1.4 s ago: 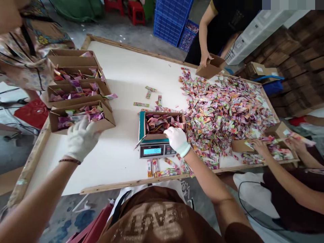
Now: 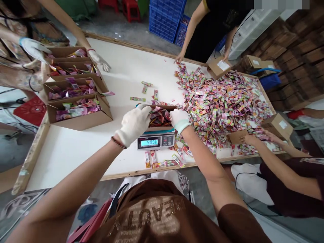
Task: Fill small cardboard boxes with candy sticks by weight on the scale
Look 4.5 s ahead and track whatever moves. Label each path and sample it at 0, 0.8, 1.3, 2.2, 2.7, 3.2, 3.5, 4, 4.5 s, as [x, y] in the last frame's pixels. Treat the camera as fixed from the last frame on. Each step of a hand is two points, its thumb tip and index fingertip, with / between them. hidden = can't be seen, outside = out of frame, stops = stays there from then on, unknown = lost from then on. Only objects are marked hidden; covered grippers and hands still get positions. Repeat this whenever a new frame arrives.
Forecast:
small cardboard box of candy sticks: [159, 118] [158, 117] [158, 117] [158, 117] [158, 117] [158, 117] [159, 118] [92, 142] [88, 119]
small cardboard box of candy sticks: hidden [202, 151] [202, 151] [202, 151] [202, 151] [202, 152] [207, 149] [161, 117] [156, 115]
bunch of purple and green candy sticks: hidden [165, 99] [151, 102] hidden hidden hidden hidden hidden hidden
orange and white candy sticks: hidden hidden hidden [155, 110] [202, 98] hidden hidden hidden hidden
left hand: [148, 115]/[149, 114] [162, 103]/[163, 100] [155, 106]/[153, 108] [139, 123]/[138, 123] [120, 131]/[120, 131] [144, 120]/[144, 121] [169, 128]/[166, 120] [96, 155]/[102, 152] [95, 127]/[95, 124]
right hand: [172, 118]/[170, 117] [207, 106]/[204, 105] [196, 112]/[195, 106] [158, 113]/[162, 111] [206, 99]/[210, 98] [199, 152]/[203, 152] [209, 149]/[212, 149] [165, 127]/[164, 127] [180, 118]/[178, 117]

